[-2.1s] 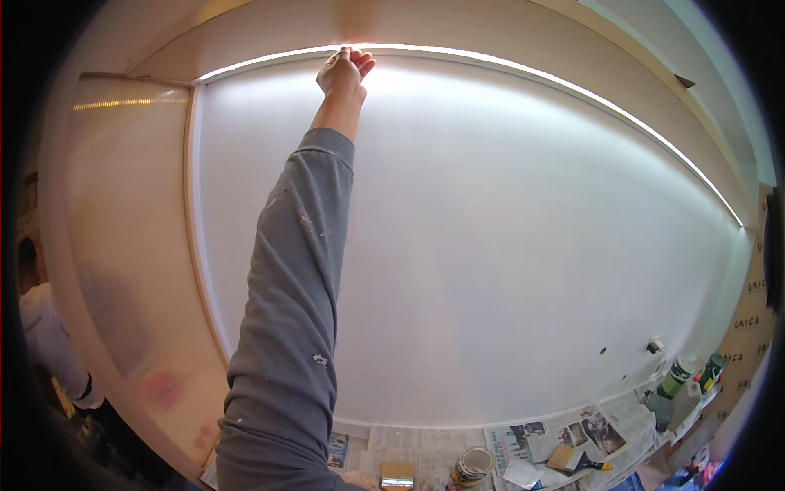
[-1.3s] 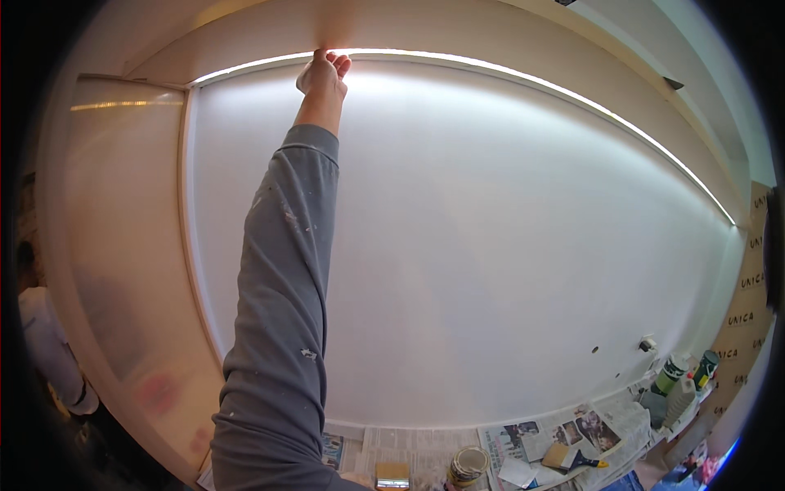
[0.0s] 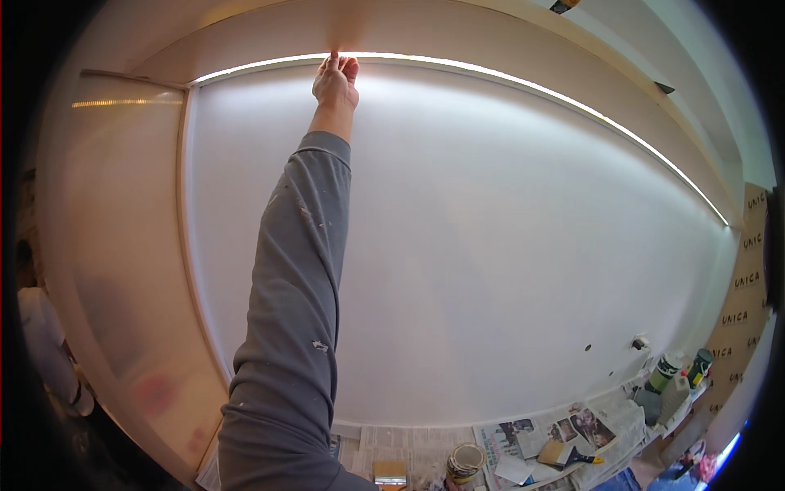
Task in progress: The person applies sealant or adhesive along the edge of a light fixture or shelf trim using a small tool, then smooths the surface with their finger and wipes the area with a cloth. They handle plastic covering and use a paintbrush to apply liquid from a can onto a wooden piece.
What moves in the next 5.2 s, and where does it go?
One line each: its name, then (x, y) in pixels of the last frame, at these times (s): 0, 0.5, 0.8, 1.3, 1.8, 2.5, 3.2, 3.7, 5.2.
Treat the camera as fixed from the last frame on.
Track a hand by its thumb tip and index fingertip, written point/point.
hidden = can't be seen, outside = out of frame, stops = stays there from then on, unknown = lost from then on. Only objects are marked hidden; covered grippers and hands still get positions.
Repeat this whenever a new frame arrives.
small strip of clear plastic film: (332, 58) (339, 57) (342, 54) (354, 62) (349, 55) (358, 59) (380, 63) (376, 67) (403, 61)
left hand: (332, 51)/(336, 52) (328, 74)/(333, 72) (340, 48)/(347, 51) (352, 60)/(358, 62) (356, 44)/(357, 51) (361, 55)/(362, 55) (379, 65)/(383, 69) (382, 68)/(395, 76) (423, 58)/(419, 61)

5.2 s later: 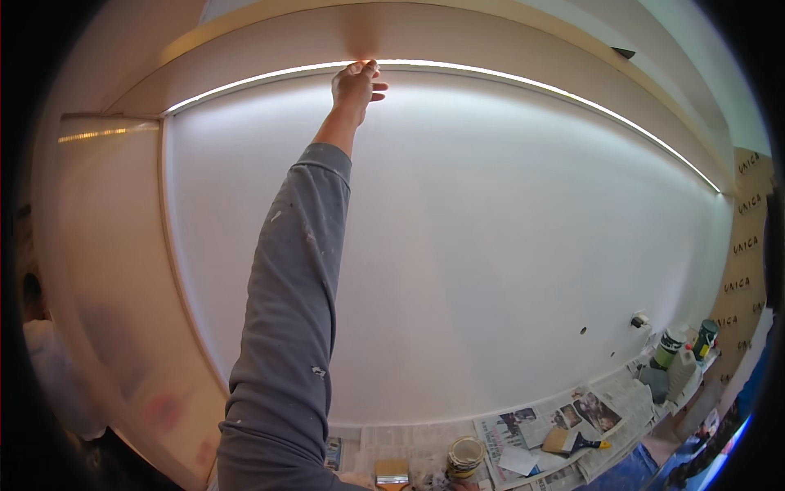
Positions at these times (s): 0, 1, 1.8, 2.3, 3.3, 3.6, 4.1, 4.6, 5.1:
small strip of clear plastic film: (357, 66) (324, 70) (347, 65) (298, 67) (296, 69) (292, 70) (277, 73) (273, 81) (307, 76)
left hand: (374, 61)/(372, 64) (330, 62)/(336, 66) (351, 59)/(352, 59) (299, 63)/(303, 65) (299, 64)/(303, 67) (296, 63)/(301, 65) (280, 67)/(288, 67) (267, 82)/(281, 80) (305, 71)/(309, 67)

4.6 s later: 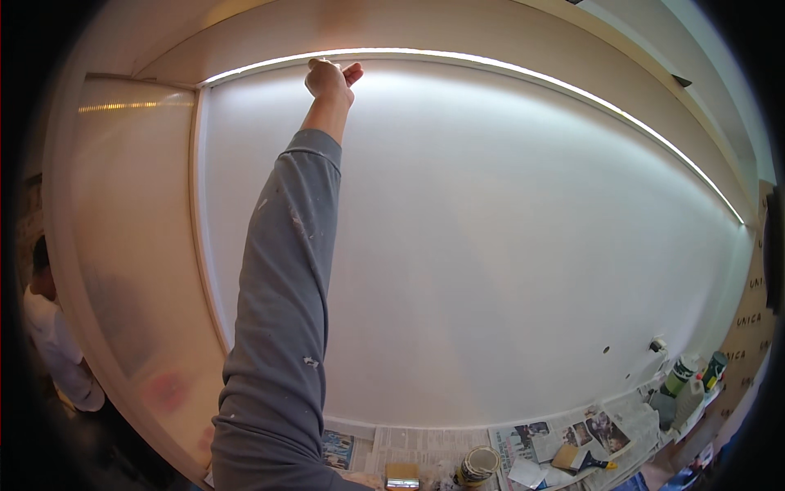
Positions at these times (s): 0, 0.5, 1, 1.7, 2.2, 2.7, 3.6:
small strip of clear plastic film: (324, 61) (362, 60) (333, 58) (338, 55) (422, 319) (461, 483) (443, 482)
left hand: (318, 61)/(332, 61) (361, 53)/(364, 50) (334, 62)/(332, 51) (344, 51)/(342, 51) (417, 314)/(420, 343) (451, 477)/(452, 486) (453, 484)/(445, 486)
right hand: outside/(460, 490) outside/(464, 488) outside/(462, 488) outside outside outside/(472, 486) outside

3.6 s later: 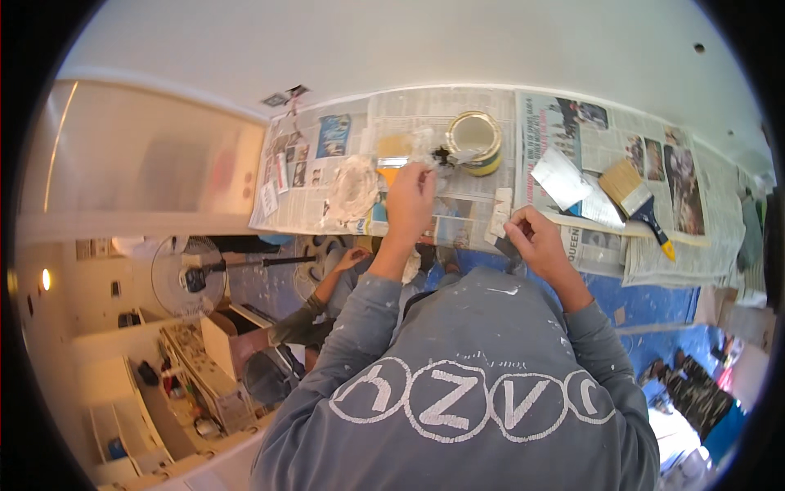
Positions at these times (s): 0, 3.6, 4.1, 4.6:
right hand: (510, 227)/(515, 228) (600, 318)/(604, 314) (601, 340)/(601, 338) (701, 338)/(698, 338)

